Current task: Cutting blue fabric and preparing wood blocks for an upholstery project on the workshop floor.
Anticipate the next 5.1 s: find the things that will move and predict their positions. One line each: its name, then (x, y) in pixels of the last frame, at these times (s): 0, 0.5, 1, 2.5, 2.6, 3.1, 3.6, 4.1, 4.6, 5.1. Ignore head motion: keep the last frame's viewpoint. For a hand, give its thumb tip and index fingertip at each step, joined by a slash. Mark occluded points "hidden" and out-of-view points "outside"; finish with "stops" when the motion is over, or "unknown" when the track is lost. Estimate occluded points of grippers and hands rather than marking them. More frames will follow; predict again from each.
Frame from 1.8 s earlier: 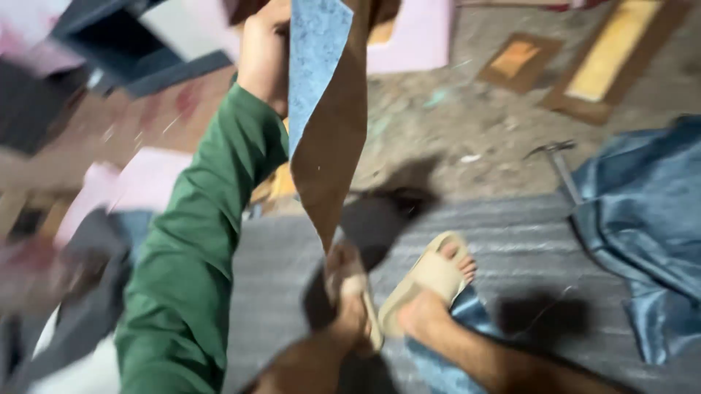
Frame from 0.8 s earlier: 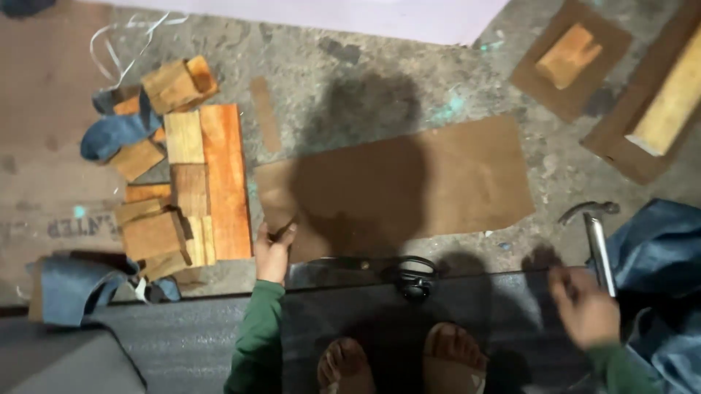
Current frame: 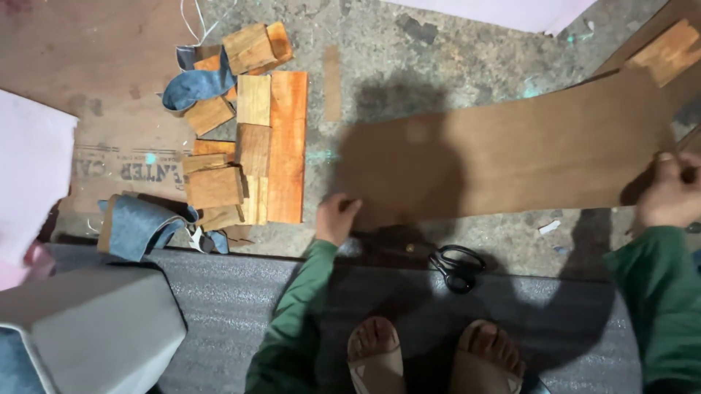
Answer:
large blue fabric piece with brown backing: (498, 156) (470, 155) (474, 151) (476, 175) (476, 171) (479, 174) (479, 174) (479, 174) (479, 171) (436, 174)
orange-brown wood block: (214, 187) (214, 187) (214, 187) (214, 187) (214, 187) (214, 187) (196, 197) (421, 235) (514, 158) (455, 167)
left hand: (357, 199)/(348, 196) (323, 186)/(321, 185) (508, 174)/(494, 173) (442, 185)/(434, 155) (448, 184)/(434, 149) (322, 159)/(289, 141) (253, 188)/(208, 162) (409, 233)/(410, 198) (424, 170)/(406, 160) (376, 174)/(368, 173)
right hand: (667, 158)/(670, 155) (618, 165)/(618, 163) (554, 188)/(547, 179) (497, 182)/(522, 148) (489, 183)/(515, 146) (527, 235)/(546, 217) (537, 251)/(545, 242) (433, 276)/(449, 216) (498, 186)/(541, 160) (462, 292)/(463, 262)

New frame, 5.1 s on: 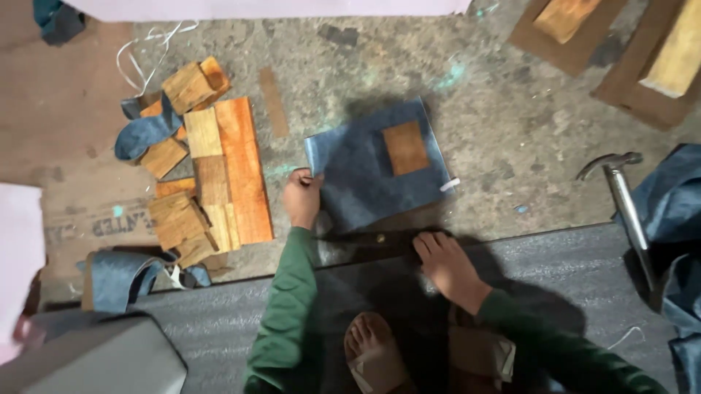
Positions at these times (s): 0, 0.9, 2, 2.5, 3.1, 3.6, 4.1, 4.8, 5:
large blue fabric piece with brown backing: (375, 166) (354, 178) (358, 180) (356, 181) (356, 181) (354, 180) (352, 181) (343, 181) (290, 192)
black tailor scissors: (392, 240) (434, 284) (410, 263) (402, 249) (391, 222) (380, 208) (371, 194) (361, 189) (412, 187)
left hand: (321, 178)/(314, 178) (381, 238)/(373, 219) (376, 238)/(372, 232) (373, 239)/(372, 232) (371, 242)/(371, 233) (370, 240)/(370, 234) (370, 240)/(367, 233) (367, 235)/(361, 231) (321, 238)/(318, 236)
right hand: (420, 272)/(416, 243) (457, 321)/(451, 319) (414, 297)/(420, 301) (411, 284)/(414, 286) (406, 256)/(407, 261) (395, 238)/(396, 240) (381, 224)/(387, 228) (367, 205)/(375, 216) (418, 209)/(421, 213)

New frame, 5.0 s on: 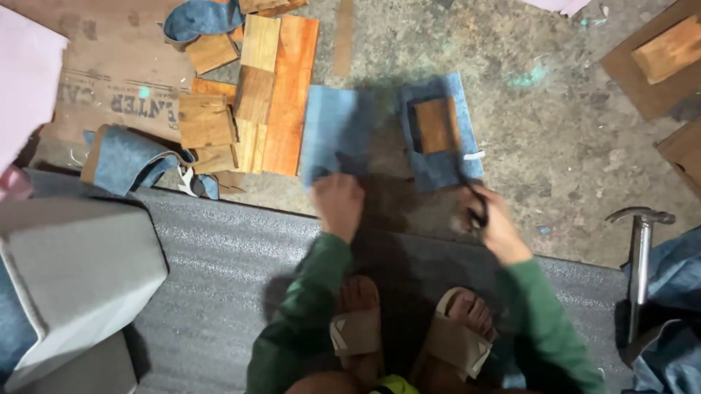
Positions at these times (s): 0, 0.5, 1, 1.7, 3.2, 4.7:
large blue fabric piece with brown backing: (334, 134) (323, 143) stops
black tailor scissors: (464, 170) (548, 173) (547, 182) (547, 182) (423, 235) (428, 221)
orange-brown wood block: (436, 125) (436, 125) (436, 120) (429, 138) stops
small blue fabric piece with brown backing: (440, 137) (440, 132) (436, 131) (444, 143) (408, 134) (412, 132)
left hand: (356, 190)/(353, 187) (416, 139)/(400, 123) (423, 129)/(415, 125) (412, 142)/(405, 131) (374, 172)/(363, 168) (357, 246)/(354, 225)
right hand: (465, 193)/(464, 198) (492, 161)/(504, 146) (454, 132)/(456, 129) (484, 173)/(492, 163) (426, 257)/(429, 260) (450, 267)/(459, 251)

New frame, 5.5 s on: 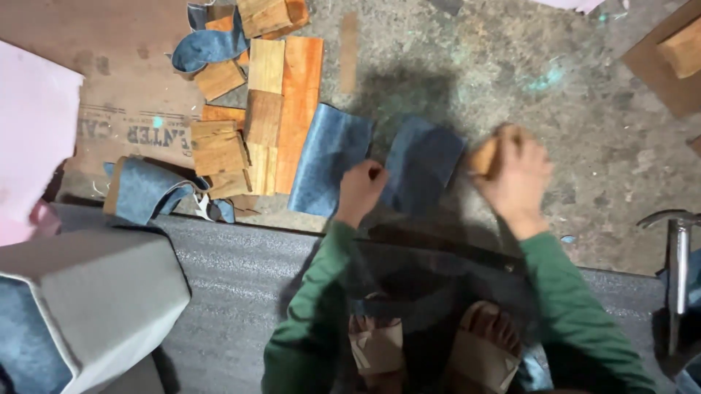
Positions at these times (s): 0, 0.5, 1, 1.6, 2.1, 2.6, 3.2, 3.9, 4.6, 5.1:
orange-brown wood block: (490, 153) (538, 155) (547, 151) (547, 203) (541, 202) (547, 210) (547, 210) (538, 206) (502, 89) (496, 93)
brown wood block: hidden hidden hidden (206, 144) (219, 123) (407, 216) (407, 178) stops
notched tan wood block: (219, 152) (219, 152) (219, 152) (242, 231) stops
small blue fabric piece with brown backing: (422, 164) (416, 168) (485, 93) (485, 93) (485, 93) (485, 93) (485, 93) (485, 93) (506, 79) (497, 83)
small blue fabric piece with brown backing: hidden (407, 202) (409, 180) stops
left hand: (386, 168)/(381, 167) (409, 203)/(402, 199) (293, 177)/(272, 154) (244, 209)/(205, 185) (219, 133)/(174, 112) (401, 207)/(400, 184) (391, 171)/(381, 156) (395, 167)/(386, 153) (464, 96)/(445, 73) (461, 99)/(446, 89)
right hand: (472, 178)/(501, 130) (417, 193)/(429, 194) (527, 166)/(541, 165) (529, 226)/(539, 216) (527, 232)/(562, 182) (437, 221)/(445, 191) (418, 176)/(429, 164) (515, 230)/(538, 170) (508, 114)/(541, 79) (494, 107)/(516, 91)

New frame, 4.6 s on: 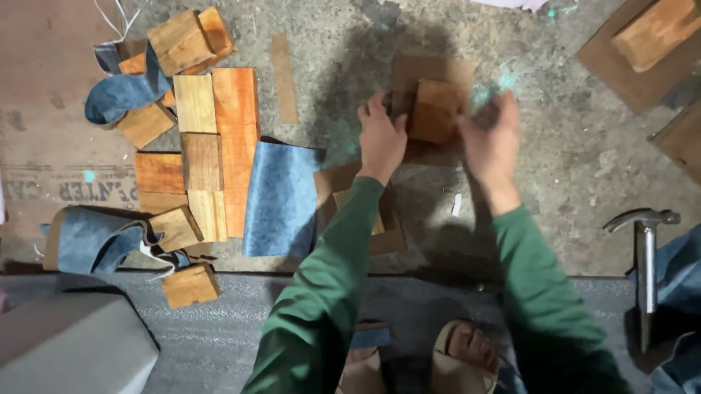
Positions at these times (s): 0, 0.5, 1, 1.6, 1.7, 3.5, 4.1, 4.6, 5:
large blue fabric piece with brown backing: (283, 199) (283, 199) (283, 199) (283, 199) (283, 199) (274, 233) outside (402, 272) (418, 323)
orange-brown wood block: (436, 111) (433, 113) (431, 108) (419, 120) (424, 122) hidden hidden outside outside
small blue fabric piece with brown backing: (432, 107) (424, 110) (420, 108) (418, 119) (422, 121) hidden (681, 77) stops
left hand: (403, 116)/(380, 95) (401, 119)/(385, 110) (401, 124)/(382, 111) (408, 127)/(391, 132) (410, 131)/(393, 136) (306, 229)/(301, 225) (285, 273)/(292, 260) (335, 208)/(327, 203) (238, 190)/(191, 183)
right hand: (451, 131)/(478, 91) (437, 123)/(457, 103) (415, 136)/(445, 94) (440, 116)/(464, 103) (446, 118)/(455, 115) unknown

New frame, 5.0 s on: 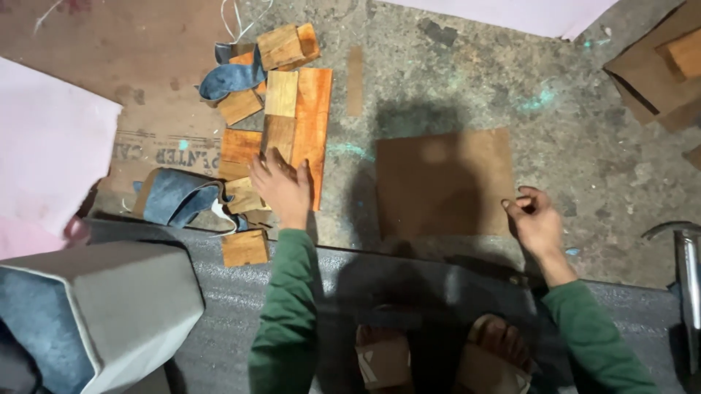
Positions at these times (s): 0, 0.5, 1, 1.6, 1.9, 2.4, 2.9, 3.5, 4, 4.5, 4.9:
large blue fabric piece with brown backing: (445, 183) (445, 183) (445, 183) (445, 183) (445, 183) (474, 176) (472, 175) (466, 173) (428, 180) (450, 177) (450, 182)
tan wood block: (278, 138) (280, 145) (348, 193) stops
pale yellow wood block: (244, 195) (244, 195) (244, 195) (288, 191) (418, 239) (517, 166) (501, 163) (503, 154) (546, 176) (582, 198) (585, 208)
left hand: (304, 163)/(270, 150) (295, 158)/(265, 147) (305, 200)/(307, 188) (304, 212)/(274, 186) (414, 246)/(408, 216) (434, 195)/(410, 180) (433, 202)/(412, 188) (426, 200)/(419, 202) (409, 197)/(396, 198) (443, 183)/(424, 171) (416, 174)/(403, 169)
right hand: (510, 202)/(525, 190) (551, 207)/(567, 198) (537, 225)/(555, 208) (528, 242)/(550, 222) (421, 277)/(430, 226) (495, 192)/(532, 164) (482, 194)/(514, 161) (480, 186)/(514, 157) (516, 202)/(562, 180) (549, 216)/(605, 203) (488, 225)/(503, 219)

